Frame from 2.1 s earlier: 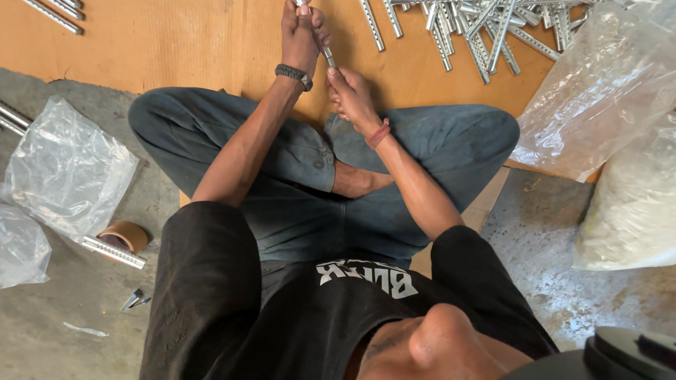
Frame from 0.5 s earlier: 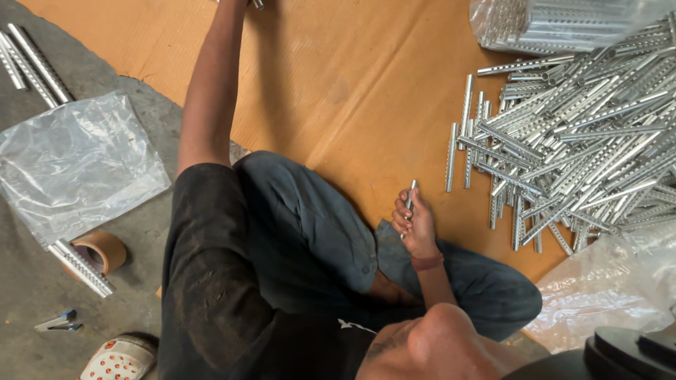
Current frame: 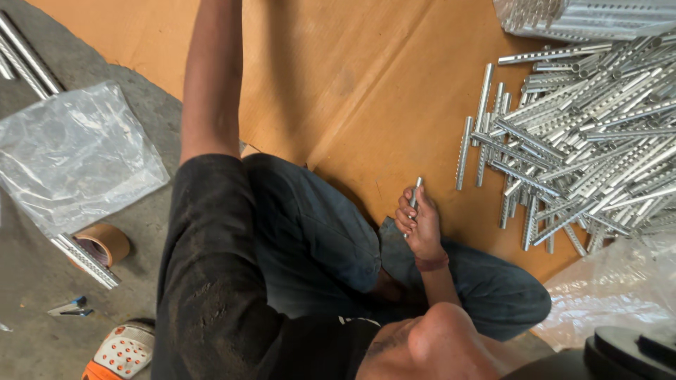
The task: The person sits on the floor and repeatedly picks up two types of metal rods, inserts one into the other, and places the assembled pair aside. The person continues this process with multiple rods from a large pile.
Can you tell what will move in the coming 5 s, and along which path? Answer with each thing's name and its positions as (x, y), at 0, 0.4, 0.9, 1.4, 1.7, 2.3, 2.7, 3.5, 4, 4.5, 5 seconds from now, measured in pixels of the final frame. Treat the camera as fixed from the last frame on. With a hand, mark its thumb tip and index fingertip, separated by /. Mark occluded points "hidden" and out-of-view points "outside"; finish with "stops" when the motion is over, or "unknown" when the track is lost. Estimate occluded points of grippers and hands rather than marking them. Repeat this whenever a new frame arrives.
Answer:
short metal insert rod: (415, 196) (416, 198) (416, 200) (420, 212) (417, 212) (407, 206) (412, 202) (429, 199) (436, 198) (444, 201) (433, 210)
bunch of perforated metal tubes: hidden hidden (340, 143) (333, 165) stops
perforated metal tube: hidden hidden hidden (406, 193) (406, 193) (406, 193) (406, 193) (460, 190) hidden hidden hidden
right hand: (422, 185)/(409, 198) (424, 187)/(410, 198) (423, 189)/(411, 199) (419, 214)/(407, 219) (415, 213)/(408, 217) (410, 200)/(399, 210) (418, 192)/(405, 201) (426, 200)/(413, 206) (434, 197)/(418, 206) (443, 200)/(428, 206) (430, 211)/(422, 214)

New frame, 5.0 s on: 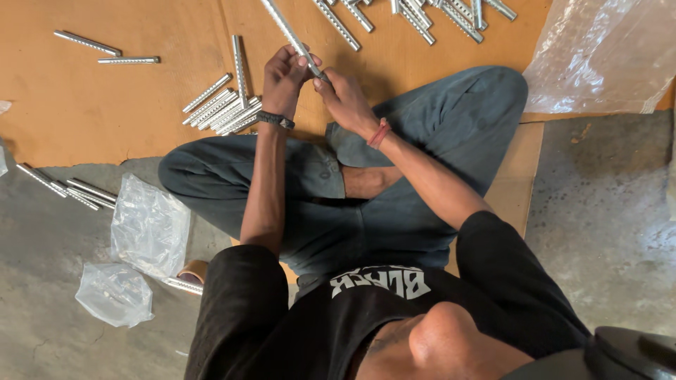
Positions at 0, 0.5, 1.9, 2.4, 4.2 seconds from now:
short metal insert rod: (322, 79) (327, 75) (323, 79) (309, 90) (317, 87)
perforated metal tube: (239, 70) (239, 70) (239, 70) (267, 60) hidden
left hand: (304, 58)/(307, 50) (307, 60)/(306, 44) (206, 62)/(199, 68) (252, 40)/(251, 43) (205, 69)/(200, 70)
right hand: (316, 81)/(322, 90) (316, 80)/(323, 82) (315, 85)/(322, 95) (306, 97)/(315, 104) (313, 92)/(325, 97)

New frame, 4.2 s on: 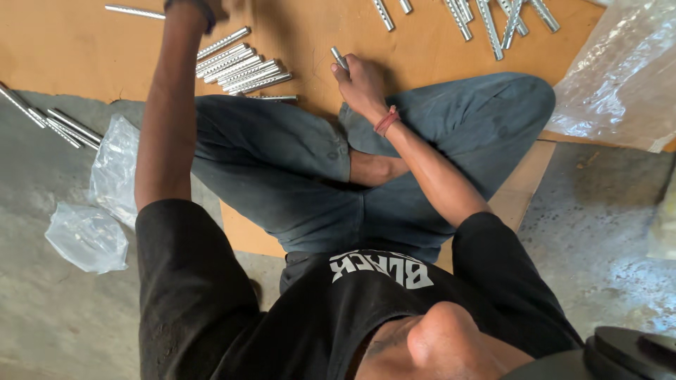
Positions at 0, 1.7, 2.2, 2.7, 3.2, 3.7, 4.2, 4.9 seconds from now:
perforated metal tube: hidden hidden hidden (275, 20) (319, 28) outside hidden hidden
right hand: (335, 65)/(345, 73) (334, 62)/(346, 74) (337, 64)/(347, 77) (325, 66)/(333, 76) (334, 65)/(344, 73) (337, 69)/(339, 86) (337, 56)/(342, 72) (335, 60)/(339, 76)

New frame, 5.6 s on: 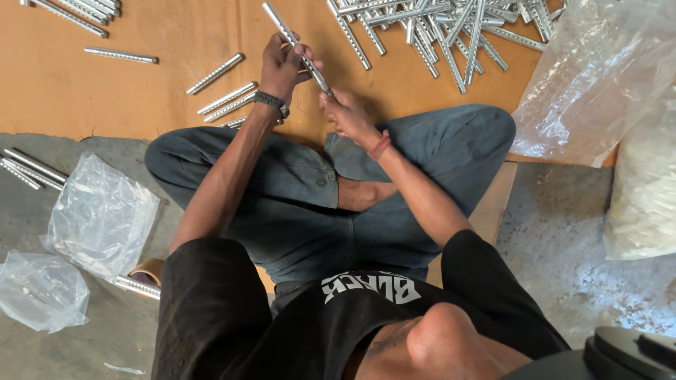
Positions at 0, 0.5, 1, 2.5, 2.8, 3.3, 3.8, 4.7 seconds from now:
short metal insert rod: (330, 97) (329, 90) (323, 90) (337, 114) (327, 91) (316, 114) (319, 98) (314, 92)
perforated metal tube: (294, 45) (290, 10) hidden hidden hidden hidden hidden hidden
perforated metal tube: hidden hidden hidden (305, 53) (298, 45) (266, 1) hidden hidden
perforated metal tube: hidden hidden hidden (226, 90) (226, 90) (226, 90) (241, 76) (275, 43)
left hand: (299, 47)/(299, 40) (306, 8)/(291, 9) outside (313, 65)/(310, 59) (310, 52)/(308, 48) (294, 14)/(289, 16) unknown
right hand: (324, 95)/(326, 108) (321, 93)/(328, 96) (317, 93)/(327, 104) (328, 94)/(328, 109) (320, 94)/(327, 94) (317, 102)/(322, 120) (316, 92)/(323, 109) (310, 97)/(316, 110)

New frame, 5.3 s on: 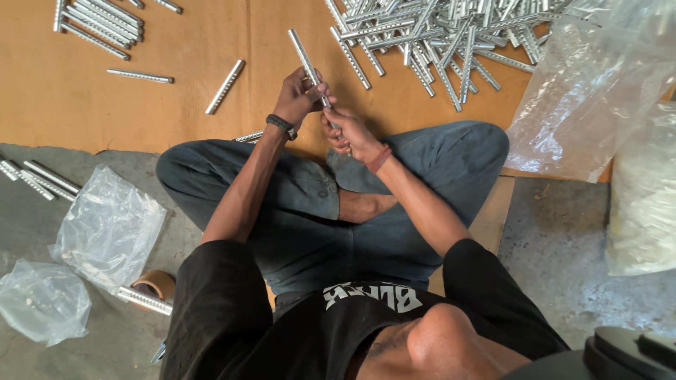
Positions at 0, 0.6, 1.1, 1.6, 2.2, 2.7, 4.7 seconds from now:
short metal insert rod: (332, 119) (330, 117) (322, 115) (322, 111) (333, 120) (335, 108) (335, 104)
perforated metal tube: (308, 66) (384, 17) hidden hidden hidden hidden hidden
perforated metal tube: (225, 87) (225, 87) (246, 70) (268, 52) (311, 65) (401, 15) hidden
left hand: (323, 86)/(319, 80) (395, 35)/(384, 30) (251, 51)/(237, 32) (270, 61)/(264, 55) (318, 74)/(314, 71) outside (296, 27)/(293, 7)
right hand: (328, 111)/(328, 124) (321, 114)/(329, 124) (315, 117)/(327, 128) (314, 114)/(325, 124) (328, 108)/(328, 123) stops

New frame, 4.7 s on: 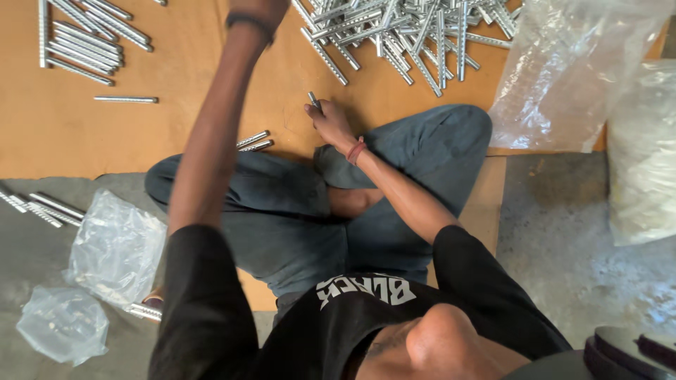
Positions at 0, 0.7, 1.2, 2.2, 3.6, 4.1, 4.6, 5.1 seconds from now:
perforated metal tube: (251, 139) hidden hidden (261, 77) hidden hidden hidden hidden
perforated metal tube: (256, 147) hidden hidden hidden hidden hidden hidden (254, 79)
left hand: (267, 32)/(261, 14) (257, 139)/(256, 134) (273, 130)/(271, 125) (278, 73)/(289, 80) outside (266, 143)/(268, 134) (275, 136)/(273, 134) (249, 53)/(259, 59)
right hand: (306, 107)/(317, 121) (299, 109)/(309, 119) (312, 80)/(305, 99) (297, 114)/(301, 125) (305, 103)/(308, 120) (305, 102)/(307, 116) (308, 103)/(310, 116) (299, 107)/(303, 120)

